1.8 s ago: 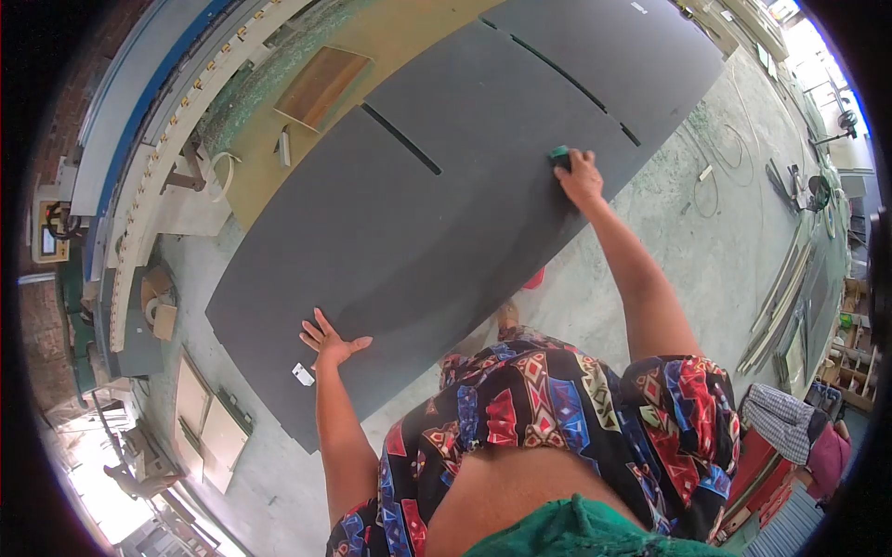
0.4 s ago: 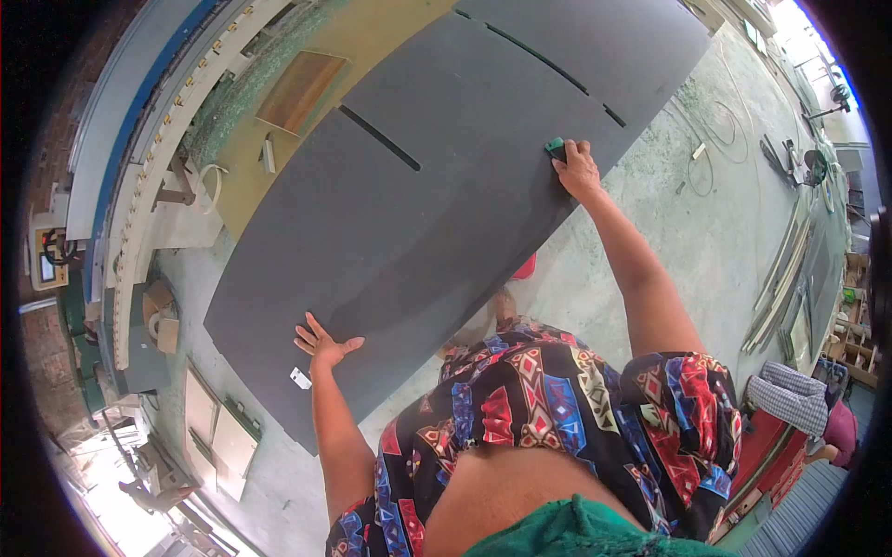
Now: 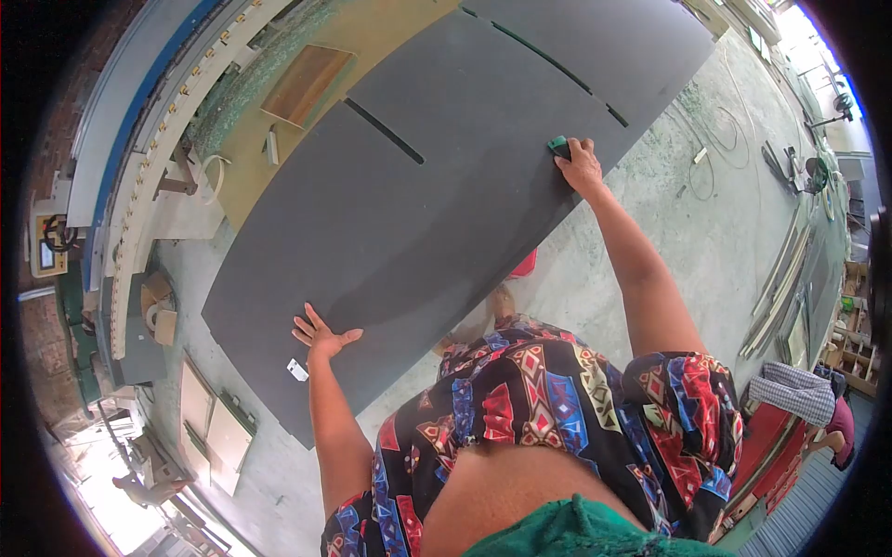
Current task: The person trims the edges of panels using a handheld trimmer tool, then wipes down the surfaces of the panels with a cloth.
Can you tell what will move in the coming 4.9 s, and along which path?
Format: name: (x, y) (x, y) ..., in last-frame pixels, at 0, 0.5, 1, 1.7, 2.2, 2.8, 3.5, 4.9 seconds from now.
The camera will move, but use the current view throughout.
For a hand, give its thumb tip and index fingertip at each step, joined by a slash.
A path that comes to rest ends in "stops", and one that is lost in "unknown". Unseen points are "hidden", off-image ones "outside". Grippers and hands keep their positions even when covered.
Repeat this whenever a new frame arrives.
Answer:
green and black handheld trimmer: (562, 152) (529, 180) (526, 179) (501, 207) (504, 203) (526, 187) (527, 194) (533, 190)
right hand: (559, 158)/(570, 142) (527, 187)/(536, 167) (524, 185)/(536, 165) (501, 217)/(507, 191) (504, 213)/(511, 187) (521, 194)/(532, 176) (525, 202)/(535, 182) (528, 195)/(540, 180)

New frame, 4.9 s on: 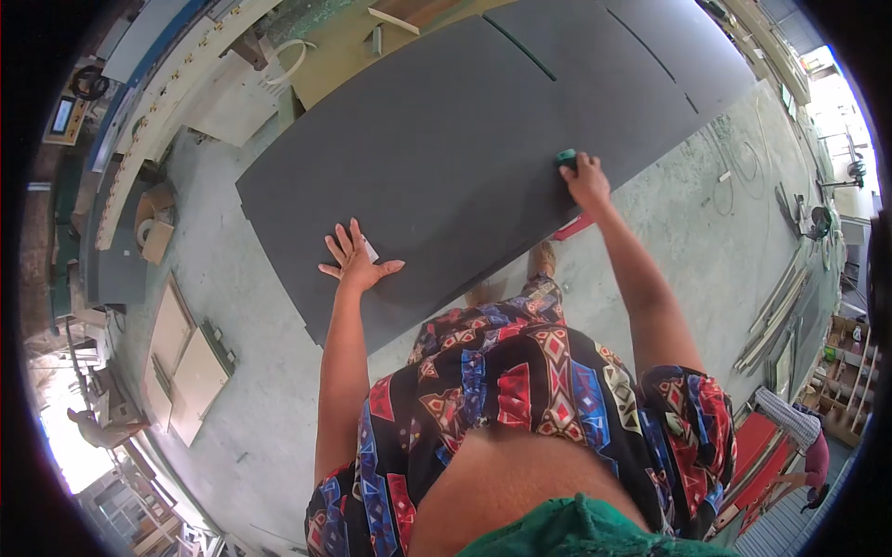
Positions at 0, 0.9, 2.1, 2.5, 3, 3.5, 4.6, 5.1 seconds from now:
green and black handheld trimmer: (569, 164) (531, 188) (467, 219) (458, 219) (455, 219) (453, 217) (512, 192) (541, 184)
right hand: (563, 168)/(578, 156) (527, 198)/(541, 180) (470, 234)/(471, 206) (464, 234)/(462, 204) (461, 234)/(460, 203) (458, 231)/(457, 202) (511, 203)/(519, 177) (539, 190)/(551, 174)

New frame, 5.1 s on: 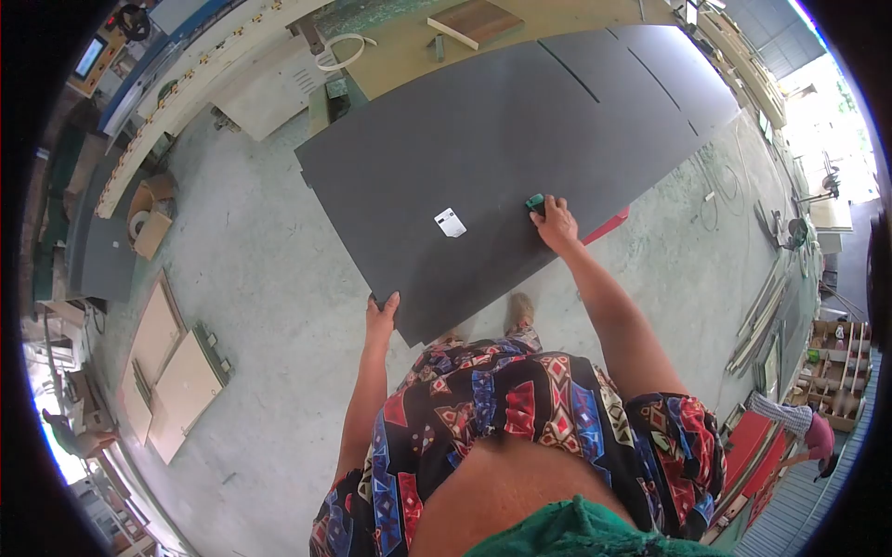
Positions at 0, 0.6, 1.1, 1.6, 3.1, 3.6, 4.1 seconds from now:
green and black handheld trimmer: (538, 207) (503, 234) (502, 233) (506, 232) (433, 275) (435, 274) (472, 252)
right hand: (535, 214)/(548, 199) (501, 247)/(513, 222) (499, 245)/(510, 220) (503, 241)/(513, 218) (441, 290)/(438, 256) (440, 289)/(438, 254) (468, 268)/(475, 242)

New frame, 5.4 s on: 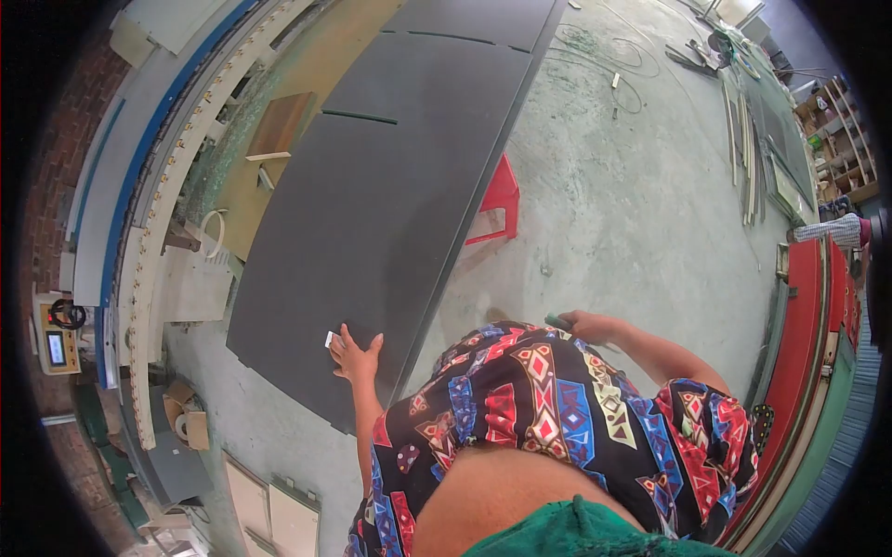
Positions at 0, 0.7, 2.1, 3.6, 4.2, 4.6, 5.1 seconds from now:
green and black handheld trimmer: (562, 323) (575, 333) (577, 330) hidden hidden hidden (574, 87)
left hand: (381, 339)/(342, 325) (379, 352)/(338, 337) (377, 329)/(340, 317) (419, 226)/(365, 208) unknown
right hand: (563, 343)/(552, 334) (574, 351)/(559, 343) (575, 350)/(566, 344) (617, 305)/(619, 303) (634, 244)/(638, 243) (630, 195)/(636, 193) (567, 91)/(574, 94)

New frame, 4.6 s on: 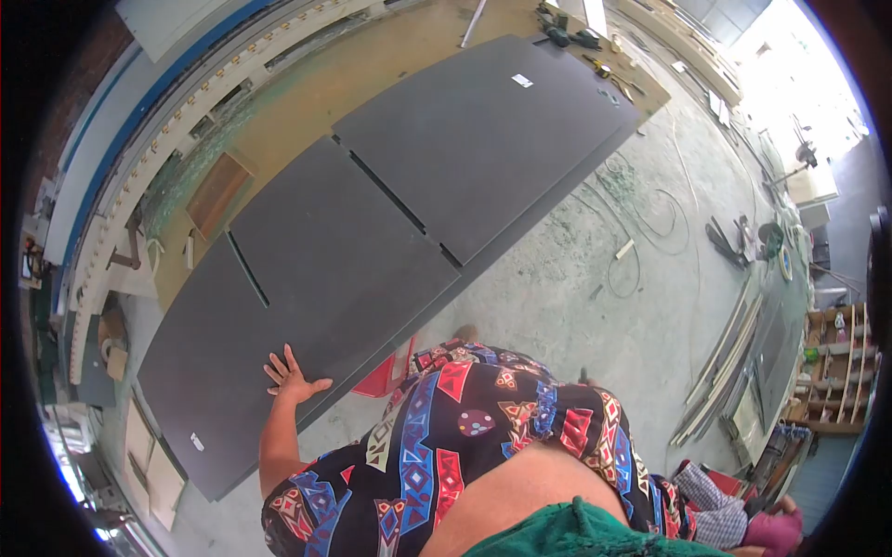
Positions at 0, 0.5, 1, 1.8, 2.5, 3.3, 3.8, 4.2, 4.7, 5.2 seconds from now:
green and black handheld trimmer: hidden (561, 260) (556, 170) (583, 150) (582, 156) (593, 117) (594, 118) (596, 125) (621, 117) (617, 120)
left hand: (331, 388)/(284, 347) (353, 323)/(313, 315) (429, 236)/(373, 229) (424, 251)/(364, 245) (425, 233)/(373, 230) unknown
right hand: (570, 381)/(577, 381) (550, 264)/(558, 266) (550, 171)/(557, 167) (579, 152)/(589, 144) (580, 160)/(587, 146) (592, 115)/(590, 117) (594, 116)/(590, 120) (597, 121)/(592, 128) (618, 116)/(621, 118) (615, 121)/(619, 119)

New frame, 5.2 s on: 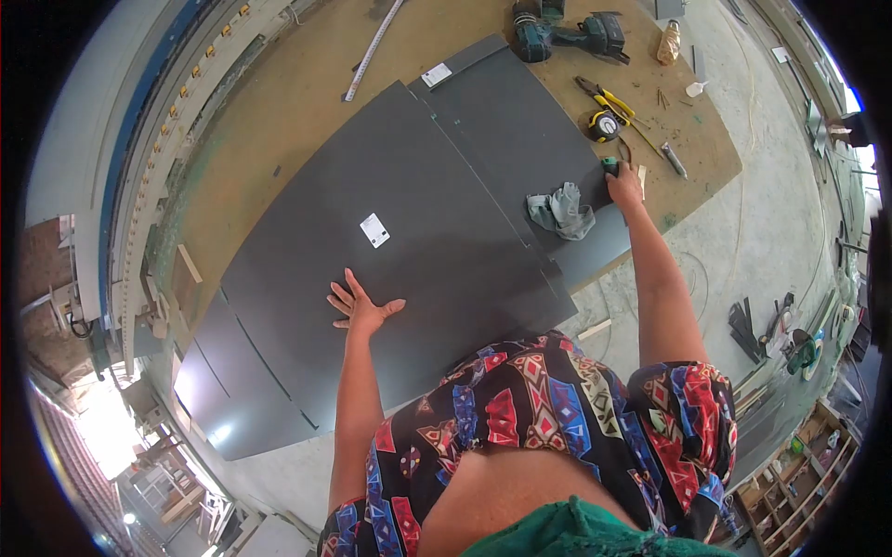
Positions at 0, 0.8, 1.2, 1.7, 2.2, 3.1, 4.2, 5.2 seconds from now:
green and black handheld trimmer: (612, 168) hidden hidden hidden (601, 184) (587, 211) (568, 224) (568, 224)
crumpled gray cloth: (562, 212) (562, 212) (562, 212) (562, 212) (562, 212) (562, 212) (562, 212) (505, 247)
yellow and black tape measure: (604, 125) (604, 125) (588, 138) (580, 137) (567, 146) stops
left hand: (407, 305)/(344, 272) (398, 313)/(337, 279) (392, 321)/(331, 287) (386, 325)/(328, 290) unknown
right hand: (606, 174)/(619, 164) (604, 151)/(621, 133) (583, 146)/(603, 123) (571, 148)/(587, 123) (591, 176)/(612, 160) (591, 232)/(603, 220) (482, 262)/(494, 241) (485, 284)/(485, 270)

